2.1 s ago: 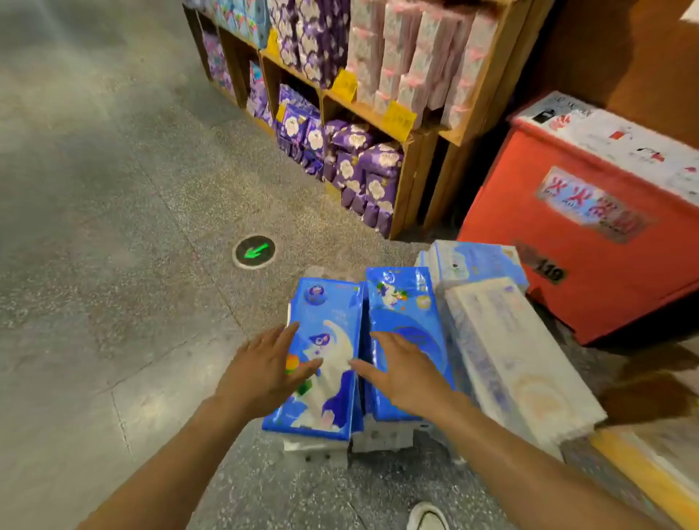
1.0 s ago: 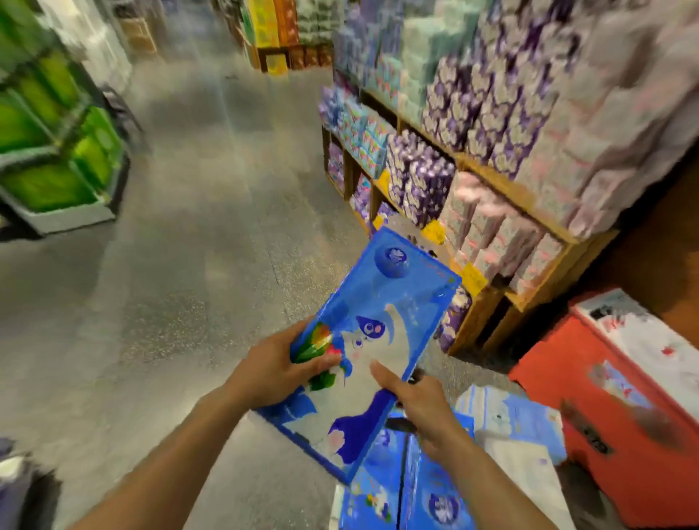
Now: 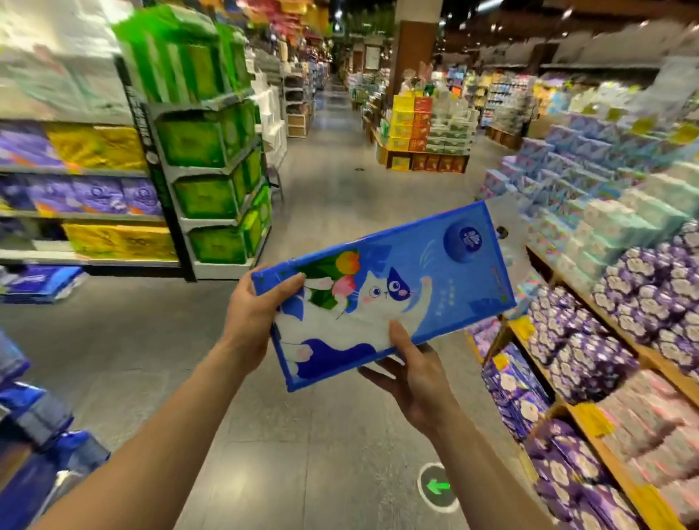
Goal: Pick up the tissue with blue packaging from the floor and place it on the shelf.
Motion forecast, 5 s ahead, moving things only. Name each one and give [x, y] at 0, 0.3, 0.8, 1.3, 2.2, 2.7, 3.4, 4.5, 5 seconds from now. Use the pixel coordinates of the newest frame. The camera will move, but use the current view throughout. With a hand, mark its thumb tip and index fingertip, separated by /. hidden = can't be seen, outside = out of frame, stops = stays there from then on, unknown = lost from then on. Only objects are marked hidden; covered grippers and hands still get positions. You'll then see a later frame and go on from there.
blue tissue pack with white cat picture: [382, 293] [297, 213] [176, 158] [105, 107] outside outside outside outside outside
left hand: [305, 279]/[284, 276] [222, 192]/[212, 196] [108, 135]/[102, 144] [43, 86]/[39, 86] outside outside outside outside outside
right hand: [390, 324]/[389, 319] [375, 208]/[369, 216] [221, 144]/[223, 142] [139, 98]/[150, 103] outside outside outside outside outside

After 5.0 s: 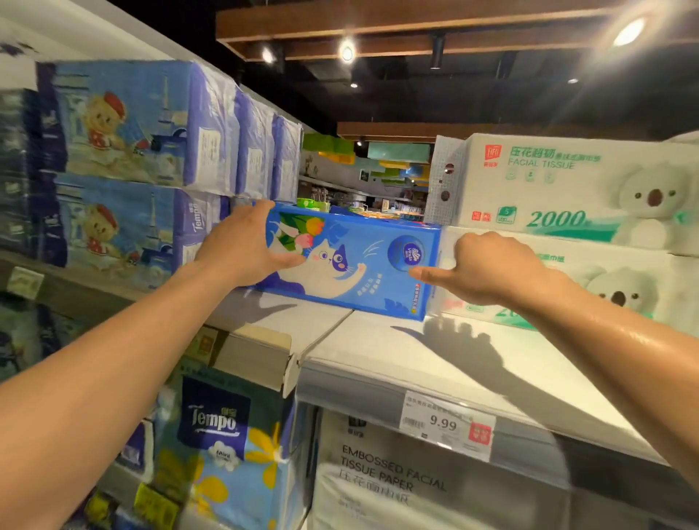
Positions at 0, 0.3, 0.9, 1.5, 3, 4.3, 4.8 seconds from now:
blue tissue pack with white cat picture: [343, 261] [358, 261] stops
left hand: [307, 259]/[271, 203] [340, 299]/[308, 219] unknown
right hand: [410, 267]/[469, 271] [404, 344]/[460, 274] unknown

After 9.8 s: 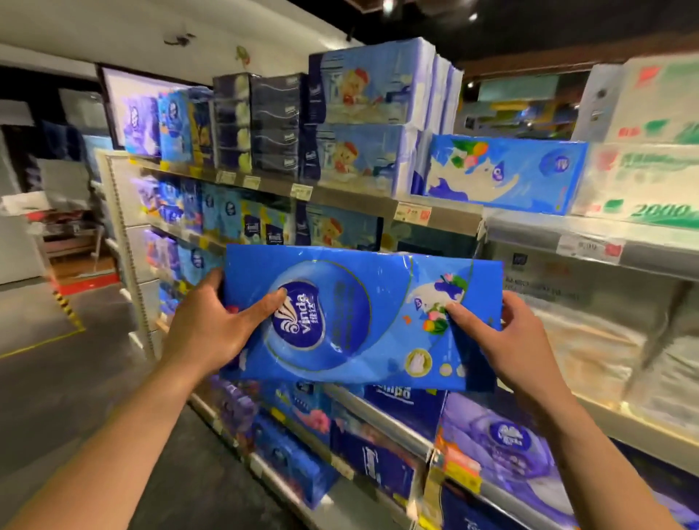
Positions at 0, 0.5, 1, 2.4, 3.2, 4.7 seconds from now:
blue Vinda tissue pack: [362, 318] [384, 204] [454, 128] [511, 101] [474, 93] hidden
left hand: [285, 291]/[253, 275] [340, 185]/[332, 178] [411, 110]/[404, 104] [472, 97]/[465, 61] [467, 151]/[467, 119] unknown
right hand: [446, 309]/[464, 300] [457, 205]/[489, 206] [539, 119]/[557, 119] [563, 90]/[582, 89] [512, 141]/[541, 129] unknown

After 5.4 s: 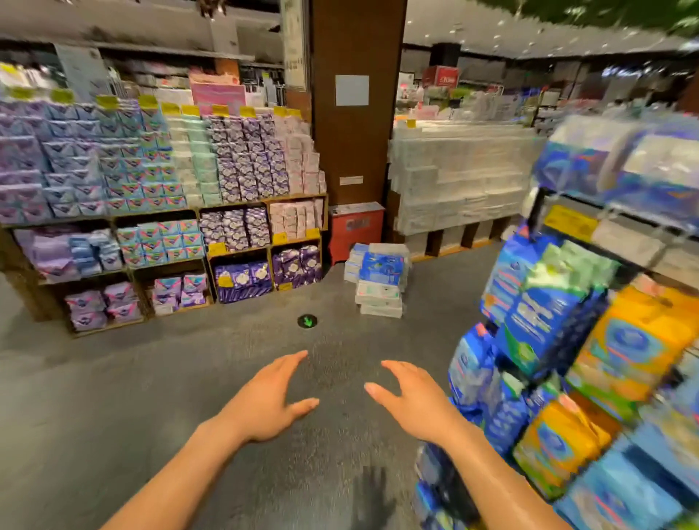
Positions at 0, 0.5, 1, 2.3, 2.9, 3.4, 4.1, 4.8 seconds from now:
blue Vinda tissue pack: [382, 267] [382, 267] [382, 267] [382, 267] [382, 265] [383, 238] [378, 164] [303, 169]
left hand: [321, 395]/[306, 344] [313, 250]/[309, 232] [350, 207]/[352, 200] [379, 234]/[377, 230] [374, 254]/[366, 249] [371, 229]/[364, 229] [363, 153]/[360, 154] [289, 160]/[280, 164]
right hand: [368, 380]/[384, 358] [336, 249]/[346, 242] [364, 206]/[372, 216] [394, 231]/[403, 232] [393, 257]/[396, 263] [396, 231]/[399, 232] [394, 155]/[396, 157] [314, 151]/[313, 153]

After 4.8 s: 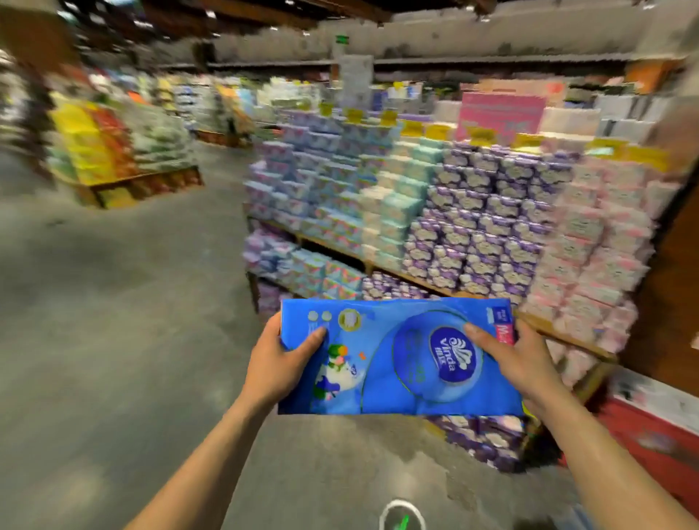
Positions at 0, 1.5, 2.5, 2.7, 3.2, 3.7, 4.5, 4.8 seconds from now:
right hand: [463, 329]/[474, 324] outside unknown

